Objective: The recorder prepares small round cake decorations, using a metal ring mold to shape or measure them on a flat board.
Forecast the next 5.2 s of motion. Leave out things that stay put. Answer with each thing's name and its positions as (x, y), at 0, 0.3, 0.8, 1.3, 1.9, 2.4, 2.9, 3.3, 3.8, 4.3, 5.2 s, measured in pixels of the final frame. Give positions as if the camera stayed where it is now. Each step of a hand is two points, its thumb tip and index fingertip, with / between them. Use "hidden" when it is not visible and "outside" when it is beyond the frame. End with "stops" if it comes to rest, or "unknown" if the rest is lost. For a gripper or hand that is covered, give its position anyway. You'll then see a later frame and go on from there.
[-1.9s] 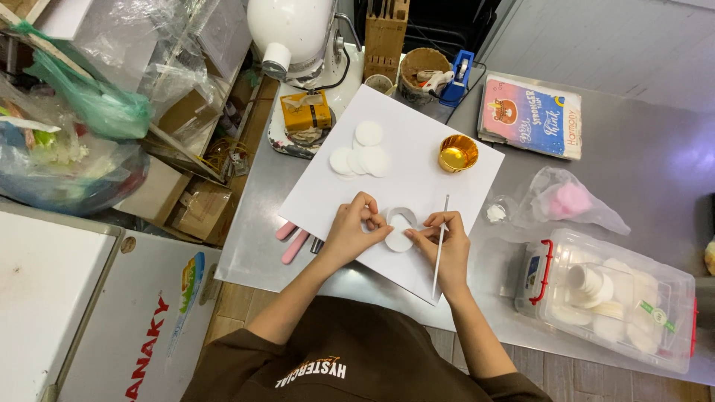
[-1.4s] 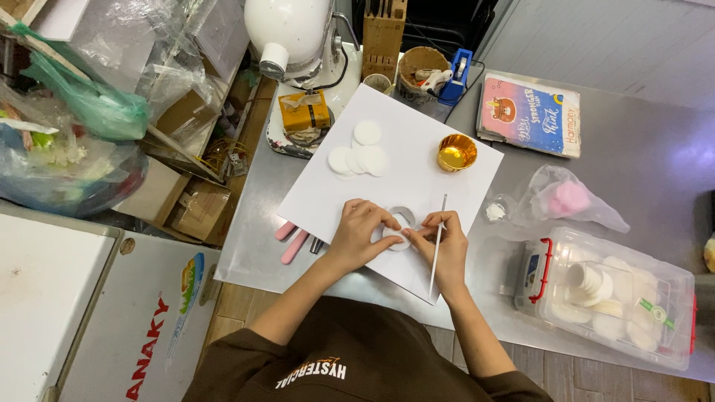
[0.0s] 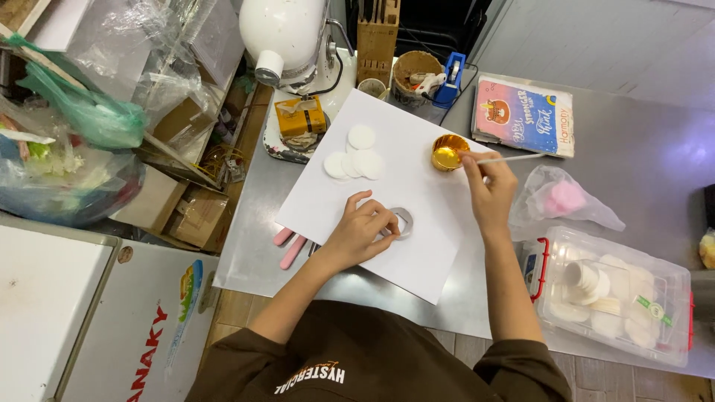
thin white brush: (508, 159) (478, 143) (470, 218) (468, 217) (446, 226) (446, 224) (448, 239) (424, 231) (427, 231) (446, 232) (479, 227)
left hand: (392, 237)/(392, 229) (393, 236)/(390, 225) (394, 231)/(389, 225) (393, 231)/(388, 225) (392, 231)/(388, 213) (393, 231)/(388, 213) (391, 231)/(389, 220) (386, 232)/(383, 219) (383, 219)/(383, 219) (359, 207)/(355, 195) (306, 120)/(298, 106)
right hand: (463, 160)/(459, 153) (451, 144)/(458, 142) (441, 214)/(431, 221) (436, 214)/(427, 220) (402, 222)/(399, 222) (402, 221)/(400, 224) (426, 216)/(420, 214) (414, 230)/(417, 226) (417, 228)/(423, 225) (424, 224)/(433, 220) (456, 209)/(456, 207)

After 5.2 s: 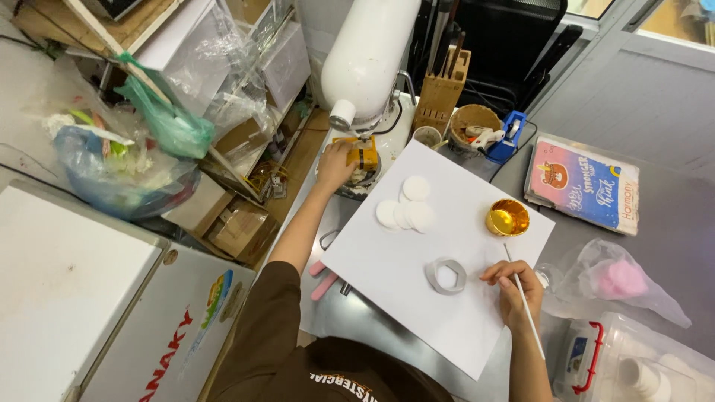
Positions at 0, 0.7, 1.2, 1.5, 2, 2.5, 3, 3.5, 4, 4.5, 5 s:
thin white brush: (524, 301) (530, 297) (525, 296) (522, 294) (519, 290) (525, 291) (507, 314) (489, 316) (483, 318) (507, 345) (513, 335)
thin white round wafer: hidden hidden hidden hidden hidden hidden hidden hidden (442, 294) (481, 294) (482, 293)
beige plastic scraper: hidden hidden (314, 180) (322, 260) (322, 253) (354, 319) (365, 335) stops
left hand: (357, 159)/(351, 145) (353, 142)/(352, 139) (292, 160)/(298, 168) (316, 231)/(318, 233) (308, 226)/(311, 236) (347, 283)/(340, 279) (395, 244)/(392, 233) (414, 239)/(423, 234) (433, 281)/(434, 274) (437, 290)/(441, 272) (439, 305)/(433, 293)
right hand: (501, 278)/(501, 274) (508, 275)/(506, 271) (502, 275)/(500, 273) (498, 270)/(497, 269) (495, 267)/(494, 267) (499, 268)/(501, 266) (490, 293)/(491, 288) (465, 306)/(475, 289) (458, 302)/(473, 280) (492, 299)/(496, 294) (494, 298)/(499, 294)

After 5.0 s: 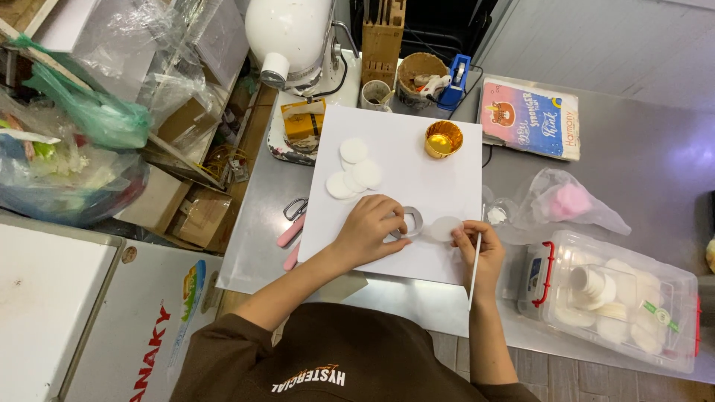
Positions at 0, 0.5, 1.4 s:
left hand: (405, 245)/(397, 234) (408, 240)/(405, 231) (393, 220)/(402, 211)

